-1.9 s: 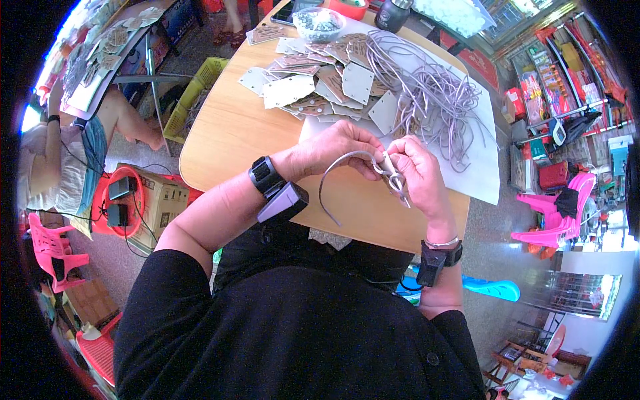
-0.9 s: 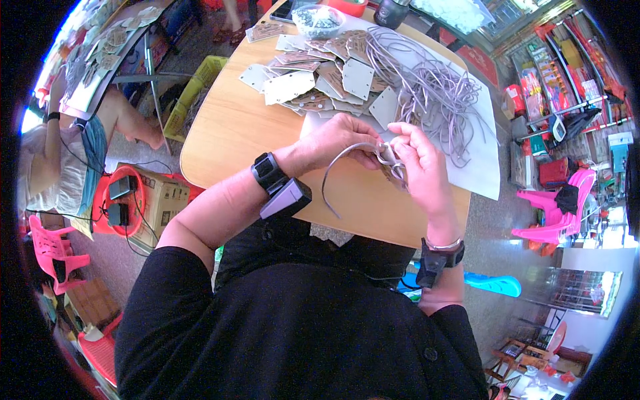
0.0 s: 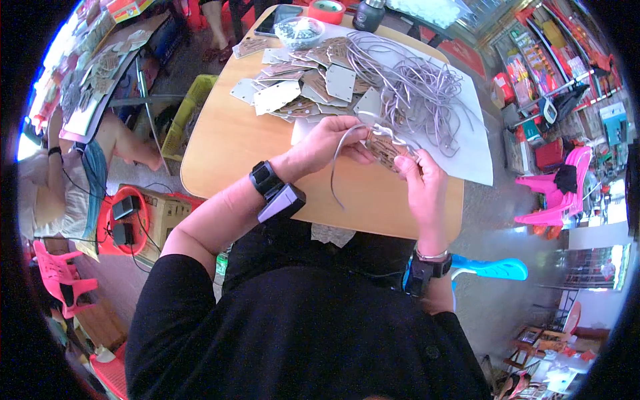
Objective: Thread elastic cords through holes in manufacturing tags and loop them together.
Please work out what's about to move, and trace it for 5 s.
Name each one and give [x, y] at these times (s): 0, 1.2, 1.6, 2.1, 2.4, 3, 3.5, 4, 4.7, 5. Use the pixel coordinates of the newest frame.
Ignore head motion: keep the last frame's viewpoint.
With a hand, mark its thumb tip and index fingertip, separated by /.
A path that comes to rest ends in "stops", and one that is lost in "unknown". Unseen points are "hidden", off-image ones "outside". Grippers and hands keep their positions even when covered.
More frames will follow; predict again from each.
brown and white perforated tag: [386, 150] [376, 170] [375, 172] [372, 169] [364, 177] [376, 199] [337, 212] [331, 213] [350, 189] [324, 203]
lavender elastic cord: [362, 126] [367, 149] [371, 153] [364, 142] [371, 155] [393, 181] [371, 189] [374, 184] [374, 187] [387, 172]
left hand: [366, 133]/[374, 132] [370, 150]/[378, 147] [372, 142]/[380, 150] [368, 141]/[378, 139] [374, 151]/[376, 148] [384, 189]/[389, 175] [362, 196]/[360, 195] [359, 190]/[359, 196] [362, 203]/[371, 186] [356, 186]/[357, 186]
right hand: [397, 159]/[403, 162] [386, 185]/[393, 187] [391, 181]/[396, 181] [391, 177]/[391, 180] [399, 174]/[402, 170] [403, 184]/[396, 181] [386, 190]/[381, 190] [398, 185]/[396, 179] [382, 183]/[383, 181] [424, 175]/[425, 172]

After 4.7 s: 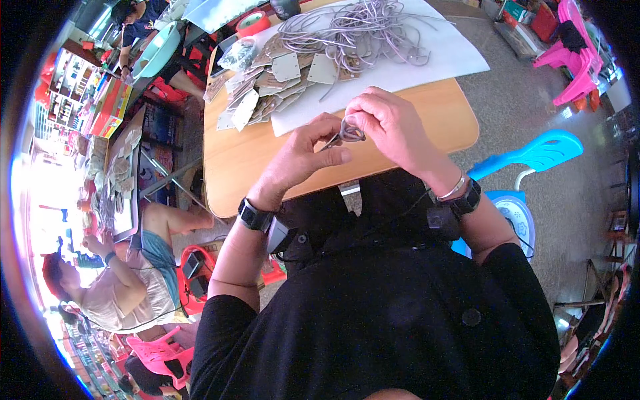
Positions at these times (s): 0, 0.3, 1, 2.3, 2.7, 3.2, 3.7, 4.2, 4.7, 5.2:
brown and white perforated tag: [332, 143] [319, 168] [324, 168] [328, 156] [332, 152] [334, 153] [340, 147] [344, 143] [343, 149] [341, 148]
lavender elastic cord: [350, 130] [354, 111] [348, 120] [337, 122] [335, 122] [337, 120] [343, 109] [350, 103] [351, 109] [354, 109]
left hand: [347, 149]/[351, 131] [335, 138]/[342, 138] [331, 134]/[343, 133] [335, 123]/[338, 123] [335, 125]/[338, 122] [334, 124]/[338, 121] [336, 113]/[347, 110] [340, 105]/[351, 104] [343, 105]/[352, 105] [341, 106]/[349, 109]
right hand: [353, 122]/[354, 120] [388, 92]/[388, 89] [366, 108]/[365, 102] [351, 122]/[350, 117] [346, 129]/[350, 127] [350, 120]/[351, 114] [350, 116]/[351, 109] [353, 112]/[360, 111] [352, 115]/[361, 112] [356, 110]/[359, 108]

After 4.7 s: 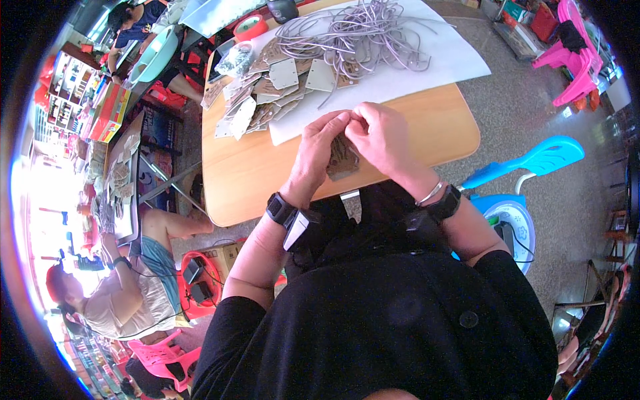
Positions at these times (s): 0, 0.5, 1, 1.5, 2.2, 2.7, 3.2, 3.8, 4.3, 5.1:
brown and white perforated tag: [342, 158] [340, 157] [340, 156] [334, 155] [337, 154] [343, 166] [365, 175] hidden hidden hidden
lavender elastic cord: [350, 117] [353, 117] [356, 119] [352, 120] [348, 111] [353, 117] [368, 124] [261, 98] hidden hidden
left hand: [342, 113]/[351, 113] [340, 114]/[348, 117] [344, 115]/[350, 120] [333, 112]/[343, 116] [334, 111]/[345, 117] [341, 115]/[356, 130] [360, 128]/[375, 142] [264, 112]/[276, 103] [188, 137]/[187, 143] [284, 82]/[278, 78]
right hand: [351, 124]/[360, 120] [355, 118]/[358, 116] [369, 106]/[367, 110] [368, 101]/[368, 116] [360, 103]/[360, 119] [371, 77]/[359, 85] [360, 74]/[353, 81] [367, 105]/[364, 105] [365, 119]/[363, 121] [359, 130]/[360, 131]

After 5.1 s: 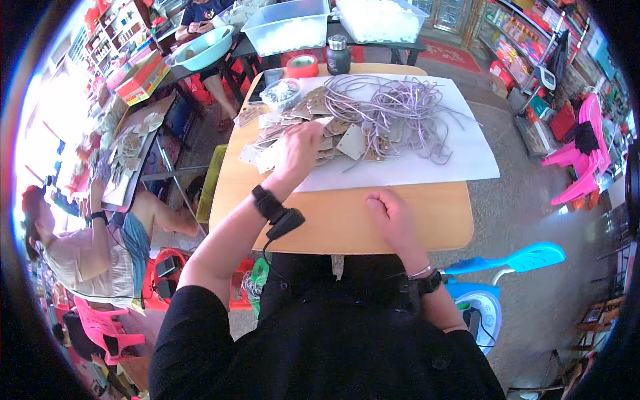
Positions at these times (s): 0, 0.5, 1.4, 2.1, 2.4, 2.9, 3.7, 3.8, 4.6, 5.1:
brown and white perforated tag: [321, 124] [362, 188] [362, 188] [358, 209] [355, 228] [345, 166] [349, 166] [348, 168] [350, 175] [351, 173]
lavender elastic cord: hidden hidden [409, 154] [373, 166] [391, 173] [375, 214] stops
left hand: [322, 135]/[318, 128] [347, 168]/[355, 174] [360, 173]/[364, 178] [365, 192]/[371, 195] [365, 219]/[368, 221] [340, 148]/[348, 144] [347, 155]/[352, 151] [347, 153]/[352, 153] [352, 160]/[354, 160] [352, 160]/[355, 161]
right hand: [373, 201]/[373, 201] [385, 188]/[380, 187] [409, 158]/[412, 159] [376, 180]/[373, 181] [415, 103]/[404, 102] [360, 154]/[353, 156] [367, 151]/[361, 149] [367, 152]/[360, 151] [360, 156]/[357, 161] [360, 152]/[359, 158]

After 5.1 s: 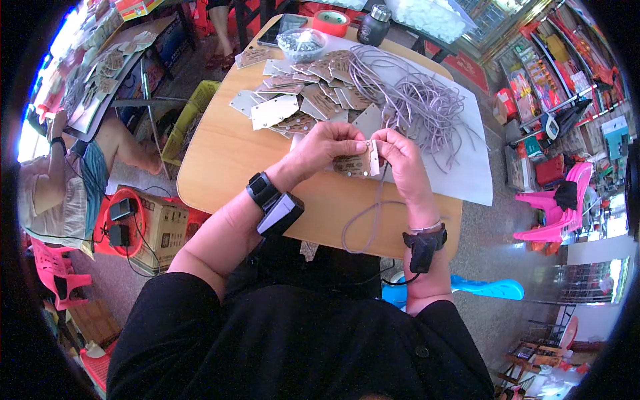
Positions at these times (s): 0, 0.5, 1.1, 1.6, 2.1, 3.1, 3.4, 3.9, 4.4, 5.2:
brown and white perforated tag: [358, 160] [356, 156] [352, 167] [347, 205] [341, 217] [384, 238] [372, 229] [328, 197] [376, 200] [376, 199]
lavender elastic cord: [373, 210] [379, 207] [392, 147] [387, 199] [382, 204] [406, 216] [409, 206] [416, 183] [391, 222] [381, 232]
left hand: [364, 146]/[364, 146] [361, 142]/[360, 143] [360, 157]/[365, 149] [359, 197]/[363, 192] [360, 214]/[361, 208] [412, 211]/[409, 205] [398, 206]/[395, 199] [321, 191]/[321, 184] [368, 193]/[365, 193] [362, 196]/[362, 195]
right hand: [377, 140]/[372, 146] [381, 137]/[369, 136] [422, 132]/[419, 130] [444, 211]/[447, 206] [429, 195]/[433, 187] [437, 203]/[434, 192] [451, 197]/[448, 191] [498, 191]/[496, 192] [395, 191]/[393, 185] [392, 191]/[389, 188]

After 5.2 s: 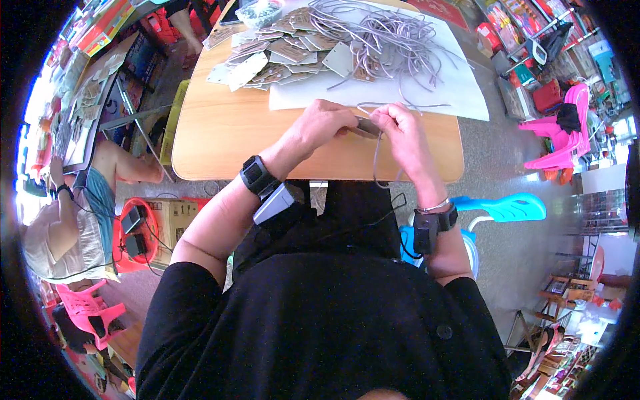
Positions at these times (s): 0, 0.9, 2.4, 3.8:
brown and white perforated tag: [365, 127] [364, 106] [371, 111] [367, 118]
lavender elastic cord: [378, 158] [379, 138] [378, 117] [375, 131]
left hand: [350, 127]/[351, 127] [352, 100]/[352, 112] [357, 112]/[359, 119] [359, 122]/[370, 112]
right hand: [378, 114]/[375, 113] [457, 113]/[450, 100] [379, 100]/[375, 97] [380, 112]/[381, 111]

